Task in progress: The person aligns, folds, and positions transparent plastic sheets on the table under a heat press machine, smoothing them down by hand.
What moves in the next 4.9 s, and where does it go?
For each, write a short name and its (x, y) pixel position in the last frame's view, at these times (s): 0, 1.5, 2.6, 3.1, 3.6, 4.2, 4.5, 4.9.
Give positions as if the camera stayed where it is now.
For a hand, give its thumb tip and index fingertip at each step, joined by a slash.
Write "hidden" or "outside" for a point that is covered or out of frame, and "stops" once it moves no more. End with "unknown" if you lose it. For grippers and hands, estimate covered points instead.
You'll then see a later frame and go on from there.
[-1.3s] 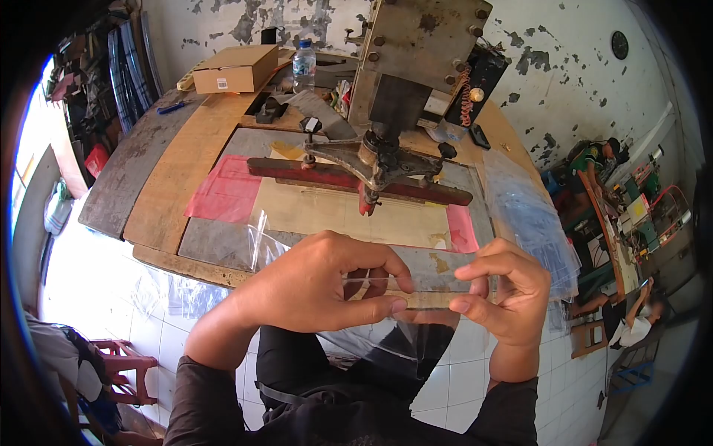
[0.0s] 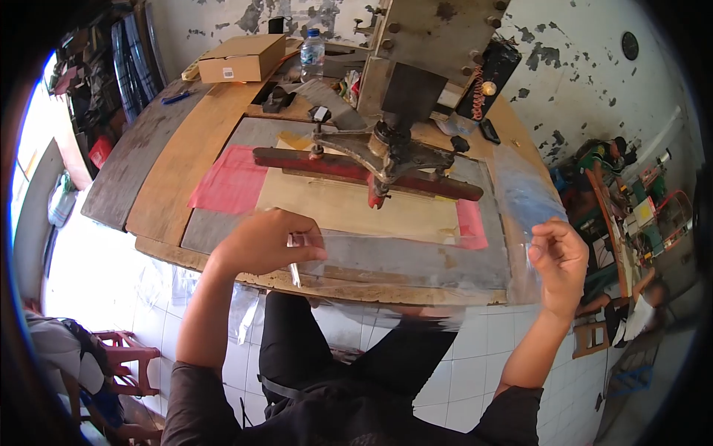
transparent plastic sheet: (418, 281) (333, 329) (423, 334) (398, 341) (393, 340) (391, 334) (392, 323) (380, 284)
left hand: (325, 257)/(317, 247) (304, 264)/(325, 292) (363, 305)/(360, 296) (388, 319)/(390, 309) (377, 317)/(383, 305) (335, 334)/(331, 317) (326, 310)/(323, 299) (303, 244)/(302, 221)
right hand: (521, 254)/(529, 236) (384, 341)/(390, 317) (487, 311)/(486, 309) (396, 333)/(408, 296) (392, 314)/(393, 298) (428, 288)/(429, 281) (448, 283)/(452, 276) (463, 239)/(460, 241)

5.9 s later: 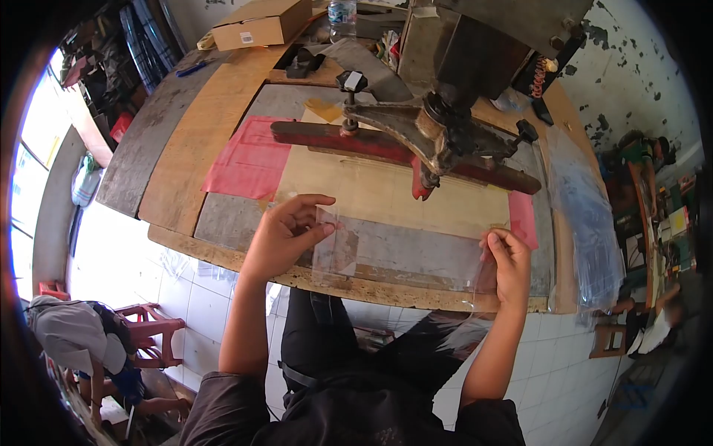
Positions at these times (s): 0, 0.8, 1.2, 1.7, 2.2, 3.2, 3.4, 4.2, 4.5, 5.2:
transparent plastic sheet: (401, 279) (404, 284) (405, 291) (407, 298) (405, 301) (409, 302) (409, 302) (408, 287) (411, 267) (405, 260)
left hand: (328, 228)/(330, 203) (324, 223)/(329, 200) (320, 223)/(323, 201) (322, 227)/(328, 207) (322, 229)/(327, 209) (323, 232)/(327, 211) (323, 232)/(326, 211) (337, 221)/(331, 201) (340, 190)/(336, 169) (342, 189)/(350, 181)
right hand: (491, 233)/(484, 236) (489, 241)/(485, 227) (499, 263)/(494, 252) (491, 270)/(498, 272) (492, 273)/(501, 275) (499, 267)/(519, 256) (501, 268)/(523, 259) (495, 231)/(508, 229) (480, 208)/(490, 204) (481, 214)/(476, 206)

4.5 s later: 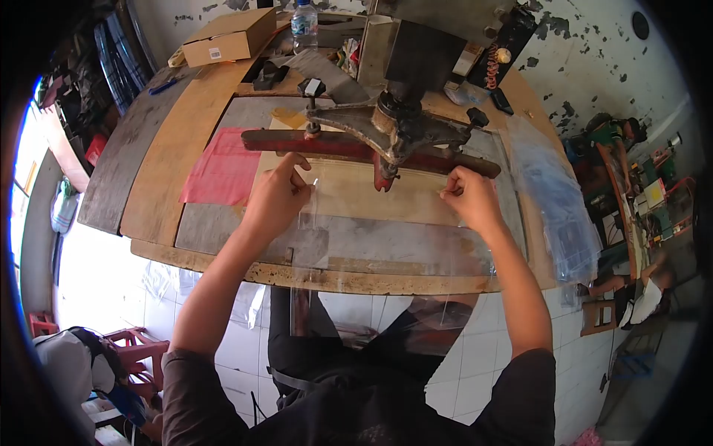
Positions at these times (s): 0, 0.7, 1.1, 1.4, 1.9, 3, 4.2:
transparent plastic sheet: (381, 256) (375, 251) (375, 250) (377, 247) (382, 242) (375, 237) (377, 243)
left hand: (308, 190)/(303, 170) (310, 188)/(317, 180) (311, 197)/(317, 185) (313, 219)/(316, 184) (316, 224)/(317, 178) (319, 225)/(315, 173) (318, 225)/(312, 175)
right hand: (442, 195)/(451, 190) (444, 201)/(439, 194) (447, 208)/(442, 200) (449, 224)/(444, 203) (448, 211)/(444, 191) stops

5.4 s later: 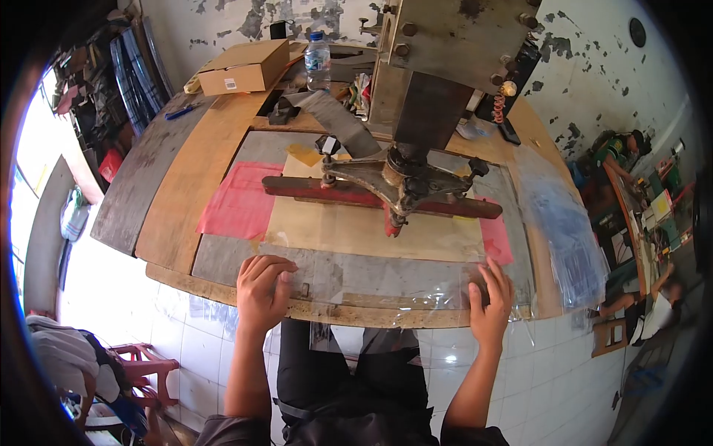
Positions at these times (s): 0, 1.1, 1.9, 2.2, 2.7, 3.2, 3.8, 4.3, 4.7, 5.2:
transparent plastic sheet: (384, 281) (384, 281) (384, 281) (384, 281) (384, 281) (384, 281) (384, 281) (388, 285) (389, 284) (395, 294)
left hand: (285, 273)/(290, 272) (279, 273)/(281, 282) (277, 272)/(280, 283) (277, 272)/(280, 284) (277, 273)/(279, 285) (276, 272)/(278, 285) (281, 273)/(277, 279) (284, 273)/(279, 280) (284, 273)/(278, 277) (293, 273)/(287, 264)

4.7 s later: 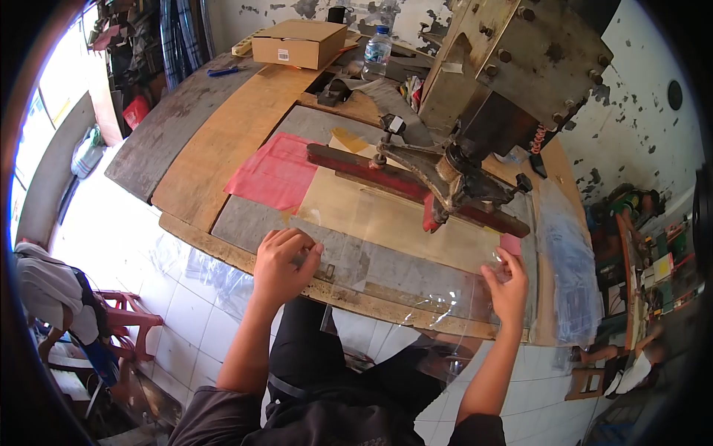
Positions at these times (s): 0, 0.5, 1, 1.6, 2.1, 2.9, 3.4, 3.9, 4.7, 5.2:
transparent plastic sheet: (410, 281) (417, 291) (401, 292) (394, 293) (393, 299) (396, 302) (424, 327) (424, 330) (424, 315) (421, 310)
left hand: (315, 249)/(308, 252) (326, 251)/(320, 241) (340, 230)/(340, 235) (333, 230)/(336, 231) (330, 236)/(334, 235) (310, 254)/(309, 248) (366, 317)/(360, 302) (368, 319)/(367, 309) (361, 274)/(364, 260) (365, 264)/(362, 243)
right hand: (488, 267)/(498, 251) (506, 296)/(511, 285) (492, 288)/(496, 280) (489, 288)/(494, 279) (487, 283)/(482, 272) (499, 299)/(501, 293) (523, 326)/(529, 322) (527, 329)/(533, 324) (522, 306)/(524, 303) (515, 296)/(523, 291)

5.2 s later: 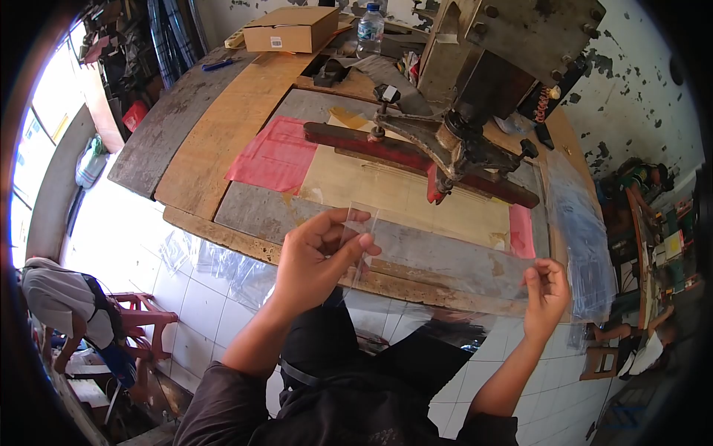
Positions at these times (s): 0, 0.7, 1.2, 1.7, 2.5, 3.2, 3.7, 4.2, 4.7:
transparent plastic sheet: (429, 284) (422, 261) (421, 255) stops
left hand: (366, 236)/(363, 216) (372, 190)/(367, 181) (373, 185)/(371, 177) (372, 182)/(370, 175) (366, 191)/(371, 180) (366, 189)/(370, 179) (369, 200)/(371, 183) stops
right hand: (528, 267)/(535, 263) (491, 224)/(492, 219) (489, 220)/(486, 210) (489, 217)/(488, 207) stops

